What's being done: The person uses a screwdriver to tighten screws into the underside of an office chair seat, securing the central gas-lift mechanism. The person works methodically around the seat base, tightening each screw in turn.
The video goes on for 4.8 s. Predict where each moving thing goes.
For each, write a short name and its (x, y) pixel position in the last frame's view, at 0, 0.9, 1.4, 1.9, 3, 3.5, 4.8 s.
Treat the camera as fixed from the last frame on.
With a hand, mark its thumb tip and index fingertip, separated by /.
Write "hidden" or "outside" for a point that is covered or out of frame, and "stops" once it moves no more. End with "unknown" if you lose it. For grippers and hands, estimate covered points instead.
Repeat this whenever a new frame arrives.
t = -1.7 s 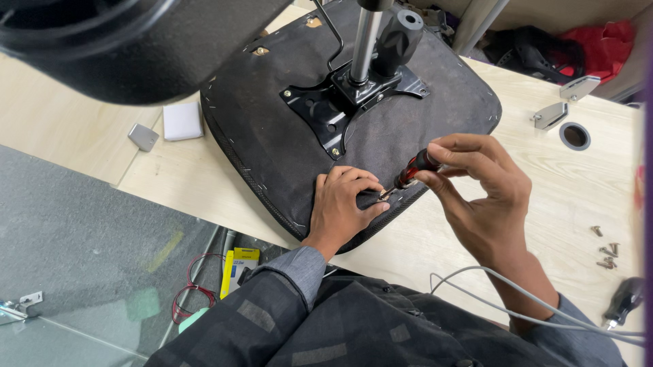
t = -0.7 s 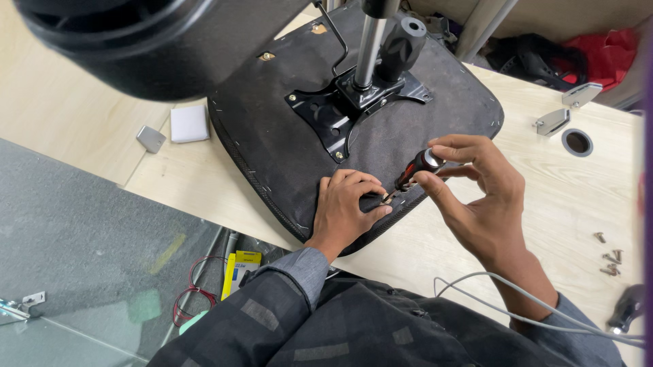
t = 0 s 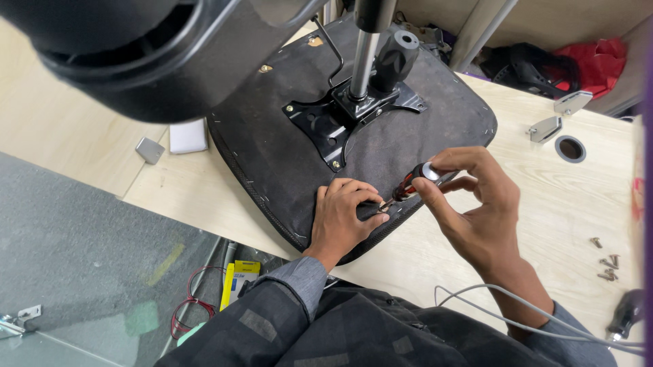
right hand: (417, 183)/(435, 167) (418, 177)/(427, 160) (413, 176)/(426, 160) (410, 180)/(439, 165) (407, 179)/(440, 150) (404, 183)/(439, 156) (406, 191)/(428, 166)

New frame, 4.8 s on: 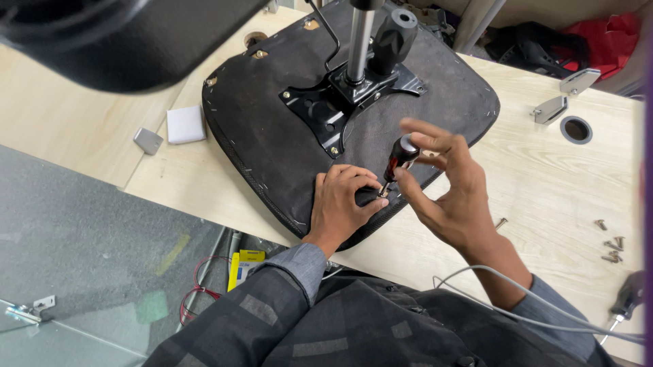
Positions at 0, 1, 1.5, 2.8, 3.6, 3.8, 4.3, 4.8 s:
red and black screwdriver: (398, 163) (394, 165) (401, 161) (411, 162) (406, 165) (407, 163) (405, 163) (402, 165)
right hand: (401, 173)/(422, 147) (390, 176)/(396, 138) (402, 181)/(418, 137) (402, 169)/(434, 132) (399, 177)/(434, 148) (401, 165)/(435, 141) (403, 163)/(435, 141) (395, 176)/(400, 134)

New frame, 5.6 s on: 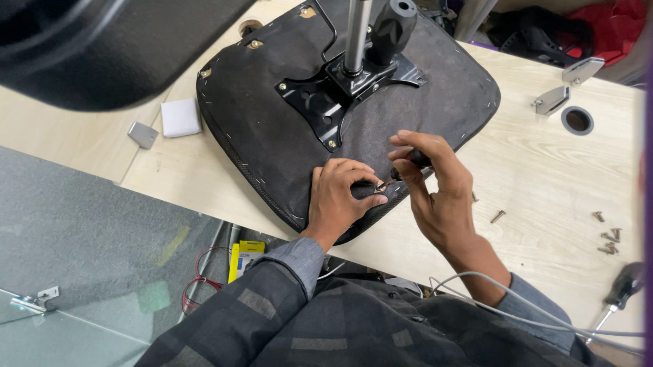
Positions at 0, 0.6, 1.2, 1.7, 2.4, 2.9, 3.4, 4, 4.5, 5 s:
red and black screwdriver: (406, 165) (399, 156) (404, 164) (406, 161) (408, 152) (403, 156) (403, 154) (404, 156) (417, 164) (427, 170)
right hand: (395, 162)/(402, 135) (396, 172)/(388, 127) (391, 176)/(400, 134) (385, 164)/(419, 132) (406, 151)/(429, 129) (399, 158)/(427, 137) (392, 163)/(426, 105) (396, 165)/(411, 120) (393, 173)/(423, 141) (389, 182)/(434, 163)

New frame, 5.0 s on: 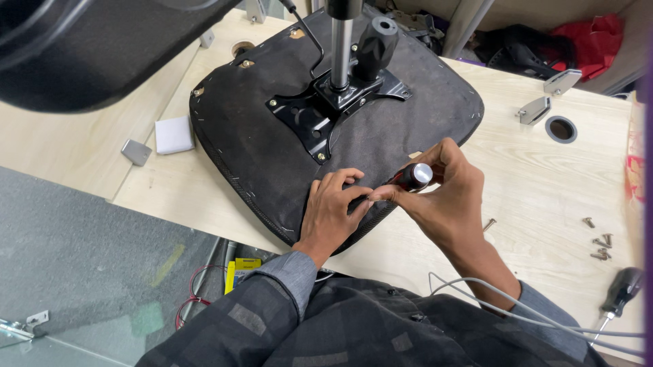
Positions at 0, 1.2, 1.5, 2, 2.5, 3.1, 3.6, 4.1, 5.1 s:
red and black screwdriver: (410, 178) (454, 206) (483, 205) (478, 210) (463, 172) (481, 115) (486, 112) (488, 120) (494, 151)
black office chair seat with gas lift and base: (336, 121) (336, 121) (336, 121) (336, 121) (336, 121) (340, 117) (341, 117) (342, 117) (349, 117)
small metal screw: (368, 197) (328, 197) stops
left hand: (370, 207)/(367, 194) (385, 225)/(362, 168) (384, 209)/(366, 170) (403, 203)/(386, 164) (414, 200)/(378, 139) (417, 197)/(385, 132) (407, 198)/(389, 131) (403, 199)/(390, 136) (374, 212)/(381, 147)
right hand: (374, 190)/(416, 171) (470, 141)/(447, 159) (485, 155)/(494, 158) (483, 155)/(481, 164) (455, 124)/(457, 129) (443, 118)/(483, 91) (443, 118)/(474, 87) (451, 123)/(481, 121) (451, 150)/(492, 148)

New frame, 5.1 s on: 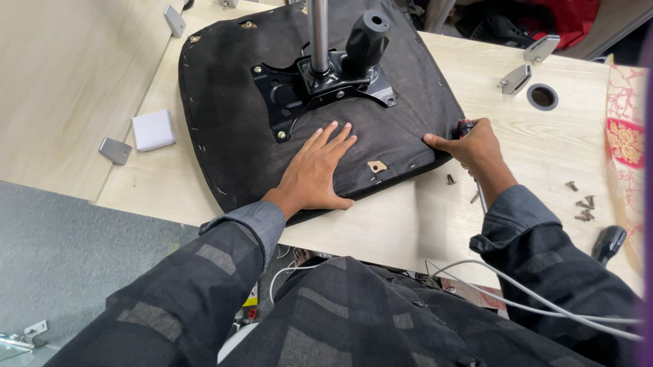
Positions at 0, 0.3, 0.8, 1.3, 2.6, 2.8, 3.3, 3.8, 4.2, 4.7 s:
red and black screwdriver: (467, 138) (464, 134) (455, 190) (452, 185) (412, 173) (412, 169) (414, 136) (422, 112) (410, 114) (402, 120)
small metal screw: (451, 179) (451, 179) (451, 179) (438, 184) (357, 174) stops
left hand: (348, 202)/(353, 137) (360, 205)/(351, 137) (363, 185)/(348, 136) (363, 189)/(349, 161) (379, 173)/(381, 157) (370, 166)/(374, 161) (374, 173)/(375, 163) (372, 170)/(372, 159) stops
right hand: (426, 138)/(466, 135) (423, 141)/(463, 136) (429, 203)/(448, 192) (430, 189)/(456, 184) (374, 165)/(383, 167) (375, 159)/(387, 159) (423, 103)/(435, 80) (425, 85)/(452, 64) (411, 87)/(440, 64) (396, 102)/(424, 79)

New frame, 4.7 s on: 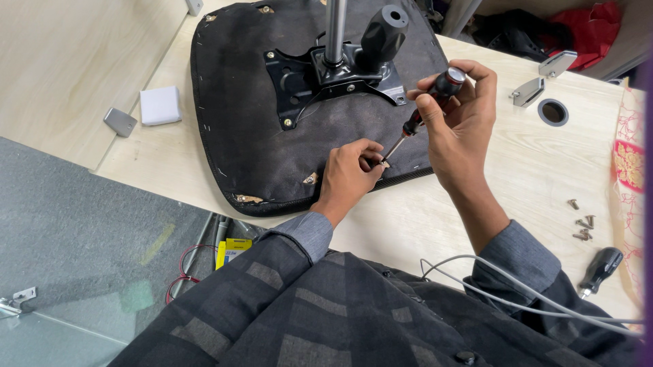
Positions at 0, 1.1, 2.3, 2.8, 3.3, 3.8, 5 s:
red and black screwdriver: (421, 114) (409, 123) (408, 132) (405, 133) (401, 131) (405, 130) (407, 121)
right hand: (418, 94)/(448, 72) (426, 102)/(426, 90) (422, 115)/(426, 98) (419, 114)/(432, 92) (415, 118)/(421, 97) (408, 114)/(417, 97) (410, 118)/(428, 90)

